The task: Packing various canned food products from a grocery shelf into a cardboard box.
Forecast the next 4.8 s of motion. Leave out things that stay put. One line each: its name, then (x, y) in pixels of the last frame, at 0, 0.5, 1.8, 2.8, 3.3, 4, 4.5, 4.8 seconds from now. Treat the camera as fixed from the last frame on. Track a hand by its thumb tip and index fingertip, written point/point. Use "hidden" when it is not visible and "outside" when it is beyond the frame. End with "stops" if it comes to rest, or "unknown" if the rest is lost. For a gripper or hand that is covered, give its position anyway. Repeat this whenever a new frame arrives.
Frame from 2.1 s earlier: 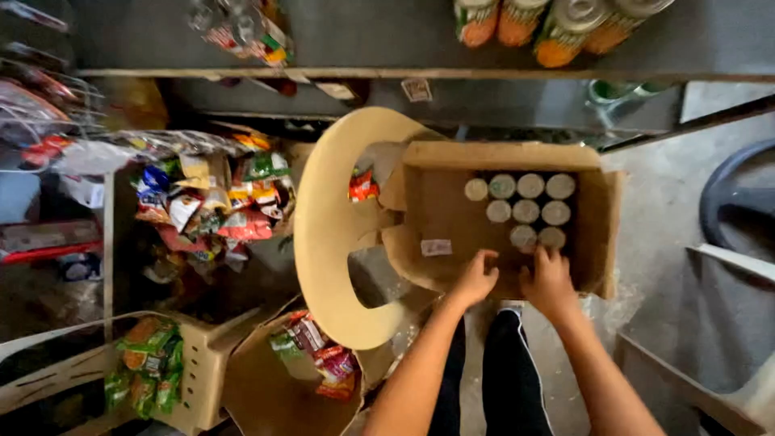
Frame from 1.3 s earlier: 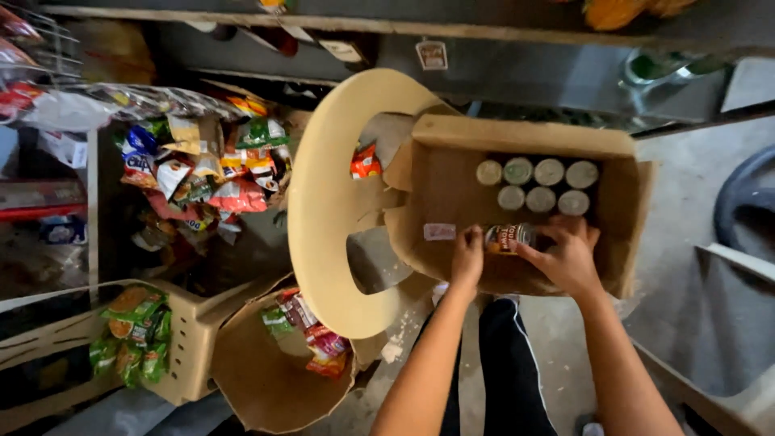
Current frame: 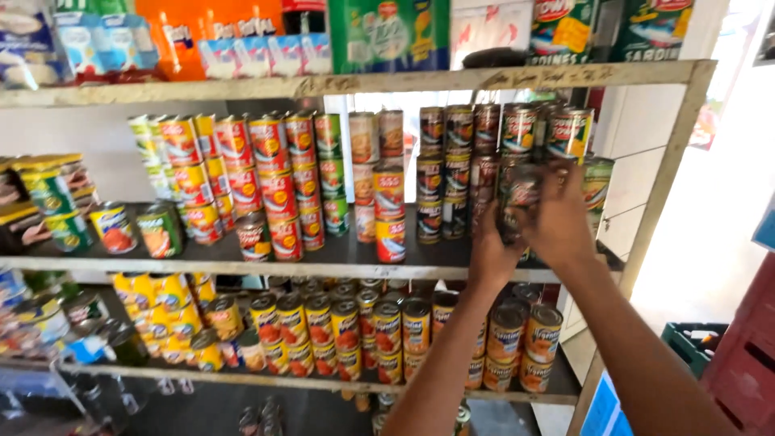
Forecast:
green Young's Town sardine can: hidden hidden outside outside (518, 242) (512, 135) (513, 135) (515, 149)
left hand: (527, 234)/(497, 200) (519, 230)/(503, 212) outside outside (482, 289)/(472, 265) (527, 216)/(492, 189) (527, 219)/(490, 186) (518, 227)/(483, 194)
right hand: (518, 210)/(537, 166) (509, 214)/(521, 173) outside outside (501, 270)/(540, 226) (504, 157)/(531, 109) (508, 156)/(530, 105) (518, 178)/(542, 136)

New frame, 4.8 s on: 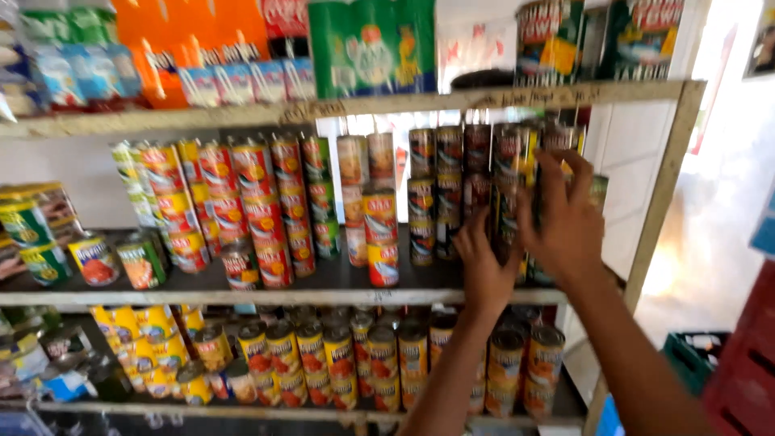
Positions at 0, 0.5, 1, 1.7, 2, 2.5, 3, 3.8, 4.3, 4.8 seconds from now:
green Young's Town sardine can: outside outside outside outside outside outside outside (420, 294) (413, 327) (413, 327)
left hand: (523, 240)/(486, 208) outside outside outside outside outside outside (417, 330)/(401, 291) (410, 413)/(401, 374) outside
right hand: (521, 192)/(541, 151) outside outside outside outside outside outside (419, 300)/(441, 264) (429, 394)/(442, 371) outside

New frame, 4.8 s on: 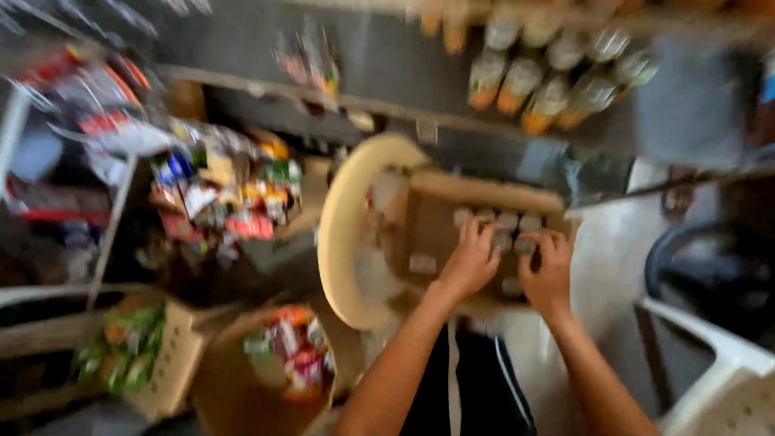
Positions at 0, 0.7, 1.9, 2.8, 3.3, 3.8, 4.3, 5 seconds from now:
red Young's Town sardine can: hidden (512, 266) (446, 247) hidden hidden hidden hidden hidden
left hand: (497, 248)/(503, 227) (481, 282)/(481, 269) (416, 222)/(442, 230) outside (480, 126)/(477, 60) (484, 274)/(485, 250) (474, 286)/(471, 271) (468, 284)/(467, 276)
right hand: (526, 250)/(529, 234) (512, 271)/(512, 264) (448, 255)/(446, 226) unknown

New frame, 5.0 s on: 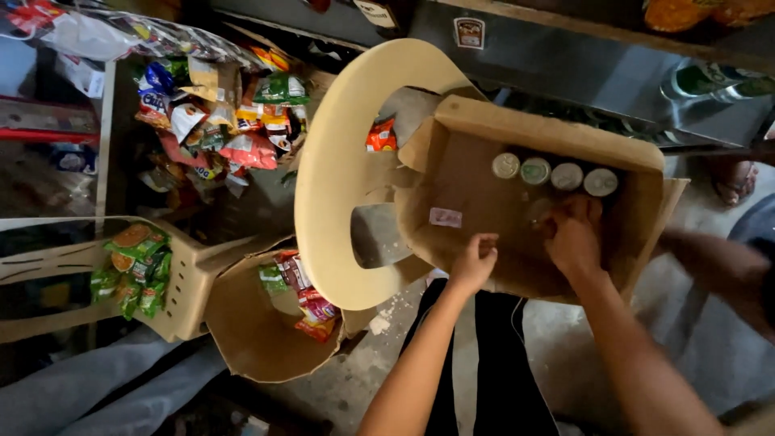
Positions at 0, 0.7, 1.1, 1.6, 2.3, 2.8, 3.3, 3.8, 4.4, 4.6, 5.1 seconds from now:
green Young's Town sardine can: (544, 216) (486, 236) outside hidden hidden hidden hidden hidden hidden hidden hidden
green Young's Town sardine can: (609, 238) (609, 238) (609, 238) (609, 238) (609, 238) (609, 238) (609, 238) (609, 238) (609, 238) (609, 238) (552, 232)
left hand: (497, 251)/(497, 240) (453, 220)/(478, 216) outside unknown
right hand: (549, 234)/(546, 219) (497, 259)/(507, 223) (710, 203)/outside unknown

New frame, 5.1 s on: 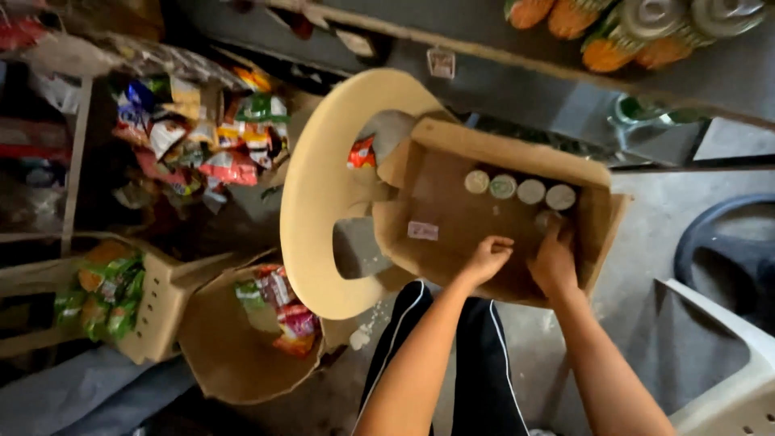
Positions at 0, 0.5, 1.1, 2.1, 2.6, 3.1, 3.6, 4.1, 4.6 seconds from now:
green Young's Town sardine can: (549, 223) (516, 245) (659, 183) hidden hidden hidden hidden hidden hidden
green Young's Town sardine can: (559, 196) (559, 196) (559, 196) (559, 196) (559, 196) (559, 196) (559, 196) (568, 179) (507, 236)
left hand: (512, 249)/(513, 240) (475, 236)/(472, 234) (612, 199)/(610, 148) unknown
right hand: (532, 253)/(554, 212) (539, 254)/(542, 228) (640, 197)/(690, 147) unknown

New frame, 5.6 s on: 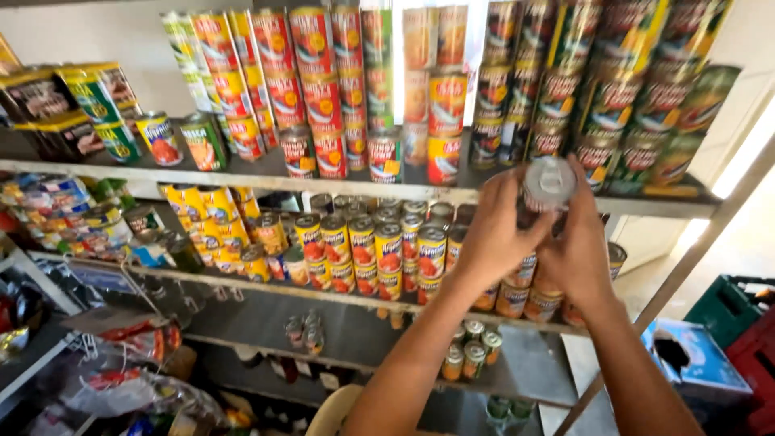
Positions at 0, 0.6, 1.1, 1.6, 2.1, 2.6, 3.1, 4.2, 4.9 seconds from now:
green Young's Town sardine can: (549, 184) (543, 159) hidden hidden hidden hidden hidden hidden (552, 194)
green Young's Town sardine can: (437, 434) (437, 434) (437, 434) (437, 434) (437, 434) (429, 435) outside (409, 410) (602, 147)
left hand: (557, 214)/(525, 163) (551, 174)/(516, 140) (470, 364)/(464, 344) outside outside outside outside (380, 420)/(389, 407) (573, 214)/(530, 169)
right hand: (539, 218)/(564, 159) (538, 210)/(558, 177) (483, 374)/(487, 353) outside outside outside/(402, 421) outside outside/(394, 416) (594, 184)/(659, 128)

